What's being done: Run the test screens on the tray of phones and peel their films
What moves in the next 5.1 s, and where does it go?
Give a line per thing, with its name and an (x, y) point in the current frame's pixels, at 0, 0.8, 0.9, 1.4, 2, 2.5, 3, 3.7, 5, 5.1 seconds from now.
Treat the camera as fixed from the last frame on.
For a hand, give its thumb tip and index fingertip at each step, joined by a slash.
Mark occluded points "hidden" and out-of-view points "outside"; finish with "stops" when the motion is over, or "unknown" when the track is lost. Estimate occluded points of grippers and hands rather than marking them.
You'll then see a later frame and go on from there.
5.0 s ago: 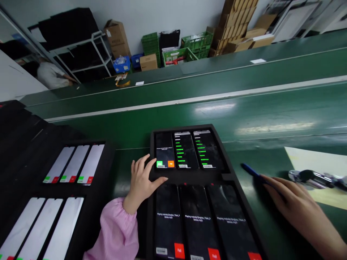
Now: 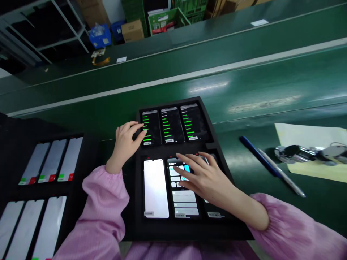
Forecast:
left hand: (143, 132)/(143, 127) (147, 131)/(145, 124) (147, 131)/(145, 125) (146, 131)/(145, 125) (146, 131)/(144, 125) (146, 117)/(151, 117) (153, 121)/(160, 120) (141, 121)/(144, 117) (158, 123)/(163, 119) (161, 123)/(166, 118)
right hand: (183, 177)/(179, 167) (228, 182)/(218, 167) (223, 184)/(213, 170) (219, 181)/(210, 169) (205, 178)/(199, 167) (207, 171)/(200, 163) (186, 106)/(184, 111) (186, 110)/(185, 114) (230, 177)/(214, 169) (235, 179)/(217, 170)

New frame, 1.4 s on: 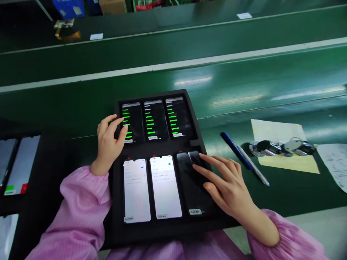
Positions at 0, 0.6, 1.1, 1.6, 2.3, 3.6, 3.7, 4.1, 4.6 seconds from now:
left hand: (125, 127)/(124, 119) (125, 126)/(124, 119) (126, 110)/(132, 110) (134, 114)/(142, 114) (120, 114)/(124, 109) (140, 117)/(146, 112) stops
right hand: (201, 178)/(192, 166) (187, 176)/(182, 164) (190, 169)/(183, 160) (170, 99)/(169, 105) (170, 102)/(169, 107) (211, 174)/(196, 166) (215, 175)/(199, 167) (209, 175)/(199, 161) (185, 98)/(181, 102)

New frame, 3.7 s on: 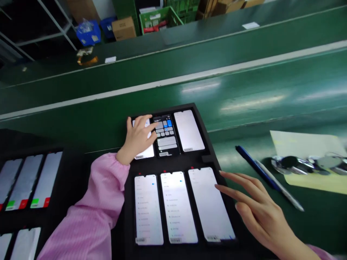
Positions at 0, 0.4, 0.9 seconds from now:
right hand: (233, 198)/(214, 187) (226, 197)/(213, 179) (194, 113)/(189, 115)

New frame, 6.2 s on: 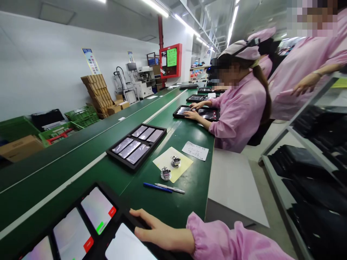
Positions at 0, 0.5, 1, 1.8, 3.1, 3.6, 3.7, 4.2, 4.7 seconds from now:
black foam tray of six phones: (92, 242) (93, 237) outside stops
clear screen film: (129, 249) (129, 249) (129, 249) (129, 249) (136, 249) (139, 255) (137, 254) outside (137, 244)
right hand: (134, 232)/(129, 214) (136, 225)/(130, 210) (144, 220)/(137, 209) (119, 234)/(123, 235) (135, 225)/(132, 220) outside/(123, 234) (118, 245)/(122, 234) outside (131, 223)/(132, 224)

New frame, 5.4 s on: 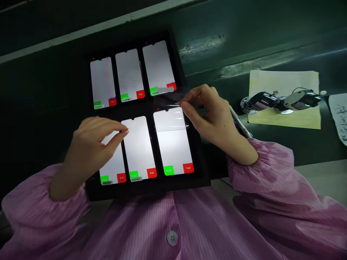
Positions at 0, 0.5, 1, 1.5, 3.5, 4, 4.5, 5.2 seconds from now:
clear screen film: (169, 119) (175, 142) stops
clear screen film: (139, 147) (139, 147) (124, 170) (137, 154) (140, 132) (143, 148) stops
clear screen film: (111, 153) (111, 153) (111, 153) (111, 153) (111, 153) (88, 178) (118, 157) (114, 116)
left hand: (124, 129)/(124, 132) (124, 230)/(135, 227) (83, 163)/(92, 168) (90, 141)/(98, 138) unknown

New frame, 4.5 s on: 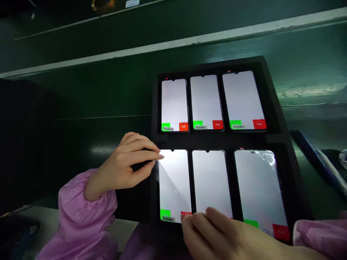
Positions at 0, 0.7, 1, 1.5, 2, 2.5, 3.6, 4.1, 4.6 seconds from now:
clear screen film: (172, 186) (180, 141) (176, 145) (176, 147) (174, 176) (173, 183) hidden hidden hidden
clear screen film: (243, 100) (243, 100) (243, 100) (243, 100) (243, 100) (243, 100) (248, 133) (255, 130) (252, 132)
left hand: (152, 158)/(163, 158) (149, 153)/(163, 149) (153, 155)/(163, 148) (151, 188)/(161, 173) (132, 231)/(150, 225) (147, 235)/(164, 223) (207, 116)/(196, 100) (251, 166)/(258, 168) (221, 117)/(240, 119)
right hand: (194, 244)/(190, 236) (198, 139)/(198, 137) (190, 148)/(196, 144) (190, 144)/(197, 144) (199, 197)/(188, 181) outside/(251, 244) (239, 93)/(236, 97) (278, 174)/(271, 179) unknown

